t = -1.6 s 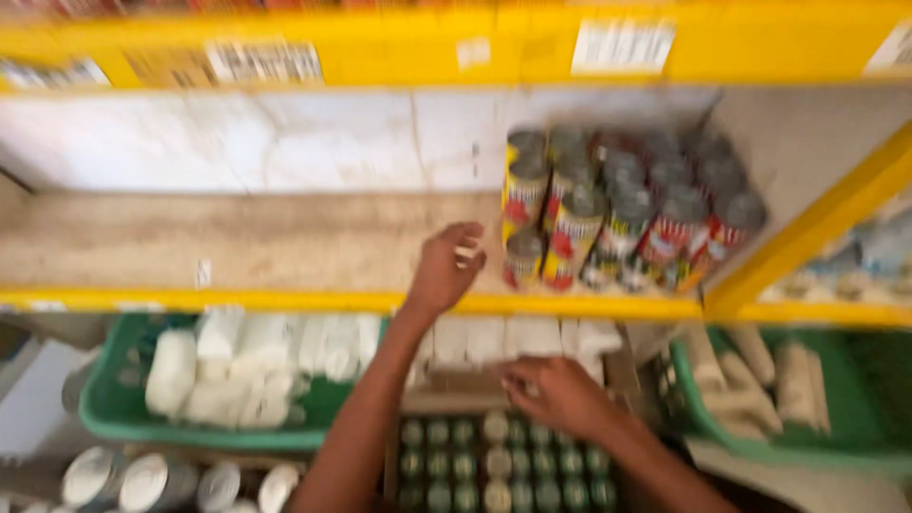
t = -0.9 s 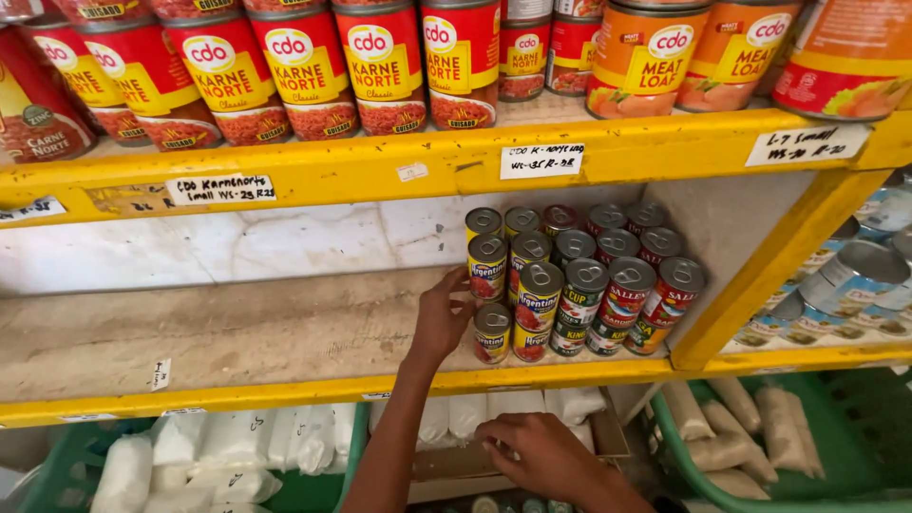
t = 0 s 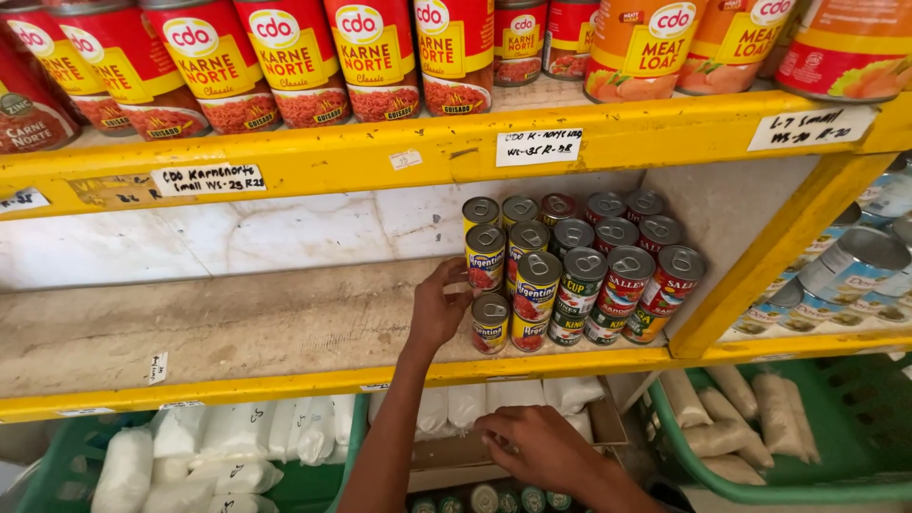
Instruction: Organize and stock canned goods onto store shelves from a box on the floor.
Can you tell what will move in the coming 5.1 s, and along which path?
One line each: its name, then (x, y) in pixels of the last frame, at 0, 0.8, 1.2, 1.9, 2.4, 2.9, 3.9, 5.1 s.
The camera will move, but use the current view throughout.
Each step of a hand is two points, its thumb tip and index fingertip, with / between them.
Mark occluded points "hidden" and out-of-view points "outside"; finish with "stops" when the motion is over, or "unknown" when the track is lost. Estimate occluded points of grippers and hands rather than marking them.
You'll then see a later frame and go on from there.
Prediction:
yellow Argentina can: hidden hidden hidden outside outside outside outside (479, 442)
left hand: (478, 292)/(468, 258) (503, 285)/(471, 254) (504, 283)/(473, 252) (436, 387)/(409, 366) (452, 505)/(428, 470) outside/(429, 482) outside (499, 432)/(475, 399)
right hand: (490, 442)/(478, 431) (491, 445)/(479, 433) (491, 448)/(481, 438) (498, 404)/(486, 387) outside outside outside (492, 444)/(485, 387)

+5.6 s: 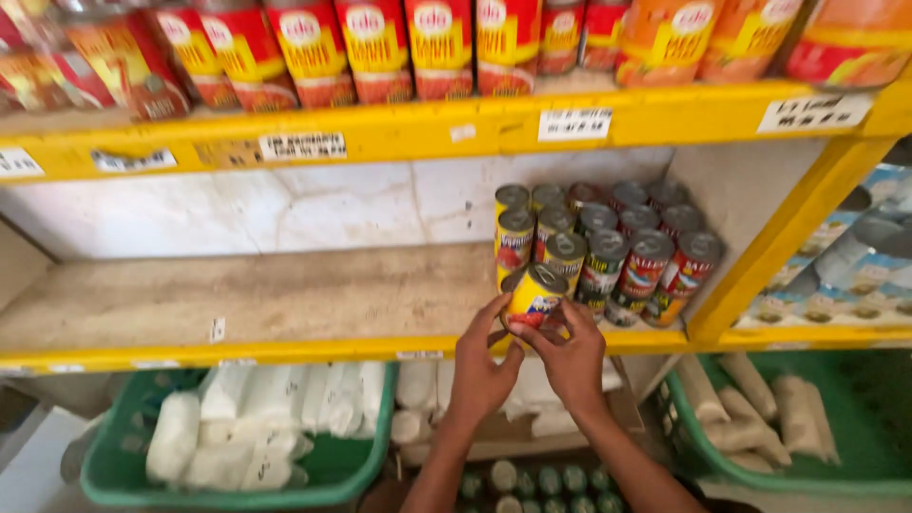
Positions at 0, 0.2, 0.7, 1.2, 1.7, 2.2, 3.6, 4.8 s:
yellow Argentina can: (534, 299) (509, 285) (479, 268) (501, 269) (510, 270) (513, 271) stops
left hand: (520, 340)/(506, 293) (515, 322)/(490, 288) (490, 294)/(470, 269) (510, 292)/(488, 264) (518, 307)/(495, 260) (522, 301)/(494, 256) (527, 301)/(500, 265) (520, 335)/(482, 281)
right hand: (516, 326)/(535, 299) (520, 318)/(532, 292) (497, 339)/(490, 317) (519, 332)/(509, 313) (534, 325)/(521, 307) (544, 337)/(522, 302) (533, 332)/(527, 293) (523, 343)/(526, 316)

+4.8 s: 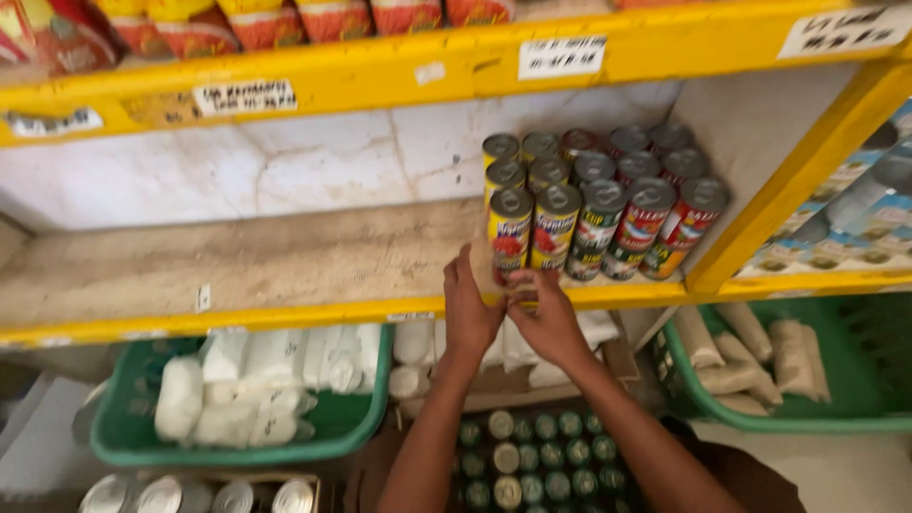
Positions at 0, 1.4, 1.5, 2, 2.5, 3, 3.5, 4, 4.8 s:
yellow Argentina can: (507, 492) hidden hidden (496, 473) (493, 474) (481, 459) (484, 441) (474, 410) (412, 295)
left hand: (507, 297)/(466, 242) (441, 432)/(429, 375) (441, 437)/(429, 388) (447, 437)/(434, 396) (449, 438)/(436, 402) (440, 453)/(442, 404) (461, 460)/(458, 386) (468, 433)/(483, 371) (423, 316)/(401, 265)
right hand: (510, 304)/(513, 277) (514, 493)/(486, 457) (513, 497)/(489, 462) (514, 493)/(487, 456) (510, 498)/(487, 460) (491, 466)/(483, 439) (488, 424)/(507, 424) (496, 391)/(498, 395) (429, 376)/(431, 300)

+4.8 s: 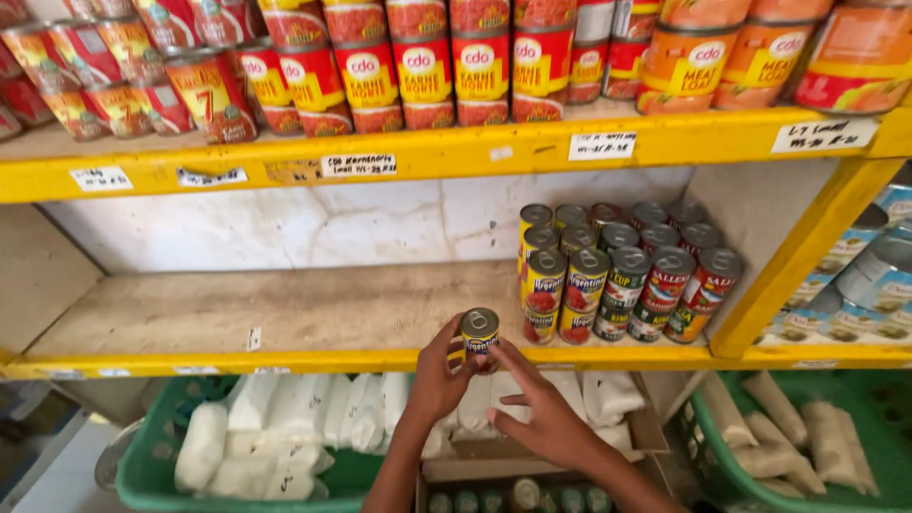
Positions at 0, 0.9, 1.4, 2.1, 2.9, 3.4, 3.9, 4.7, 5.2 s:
yellow Argentina can: (480, 336) (491, 301) (494, 273) (495, 266) stops
left hand: (482, 360)/(464, 313) (484, 339)/(484, 323) (485, 309)/(480, 281) (488, 309)/(483, 278) (489, 315)/(482, 277) (489, 339)/(488, 300) (516, 455)/(512, 422) outside unknown
right hand: (492, 410)/(495, 342) (484, 369)/(482, 335) (481, 336)/(484, 305) (478, 332)/(481, 295) (483, 335)/(488, 306) (485, 382)/(485, 336) (554, 443)/(539, 409) outside outside

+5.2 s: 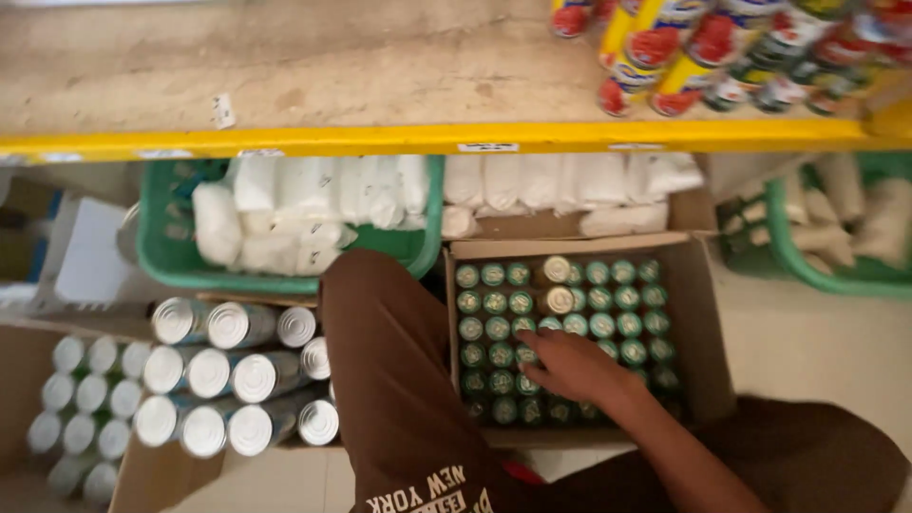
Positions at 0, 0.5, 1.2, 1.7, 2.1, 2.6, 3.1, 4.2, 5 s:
yellow Argentina can: (559, 301) (559, 301) (563, 311) (554, 314) (552, 318) (573, 320) (590, 302) (592, 206) (583, 152)
right hand: (526, 368)/(524, 335) (600, 355)/(597, 317) (567, 327)/(549, 301) (548, 315)/(548, 301) (551, 330)/(555, 309) (580, 332)/(581, 299) (614, 286)/(604, 275) (577, 236)/(601, 182) (567, 228)/(603, 163)

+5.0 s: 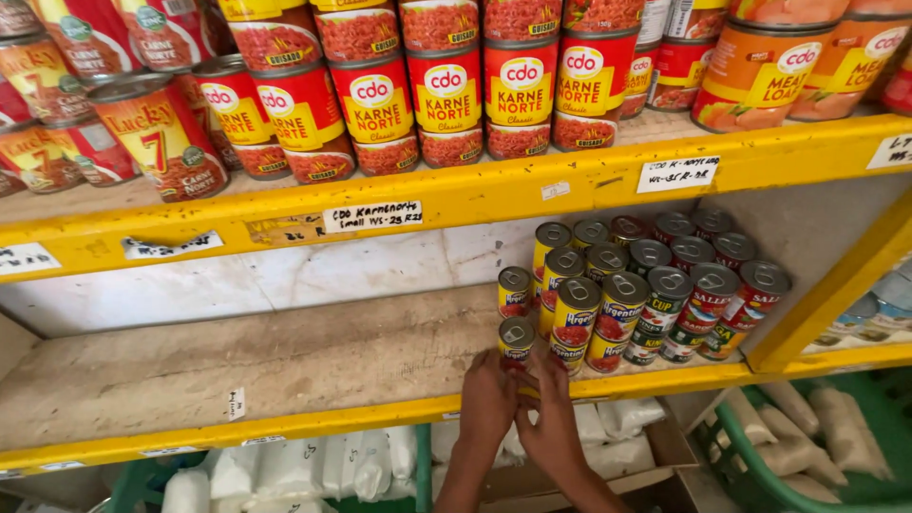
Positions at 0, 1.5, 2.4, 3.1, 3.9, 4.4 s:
yellow Argentina can: (516, 345) (522, 320) (523, 321) (524, 322) (530, 313) (530, 313)
left hand: (508, 375)/(507, 356) (521, 366)/(510, 337) (524, 363)/(507, 322) (527, 370)/(508, 324) (508, 419)/(505, 392) (540, 441)/(536, 412)
right hand: (520, 407)/(532, 351) (529, 401)/(512, 342) (530, 396)/(512, 349) (532, 399)/(513, 351) (568, 419)/(555, 405) (575, 456)/(569, 440)

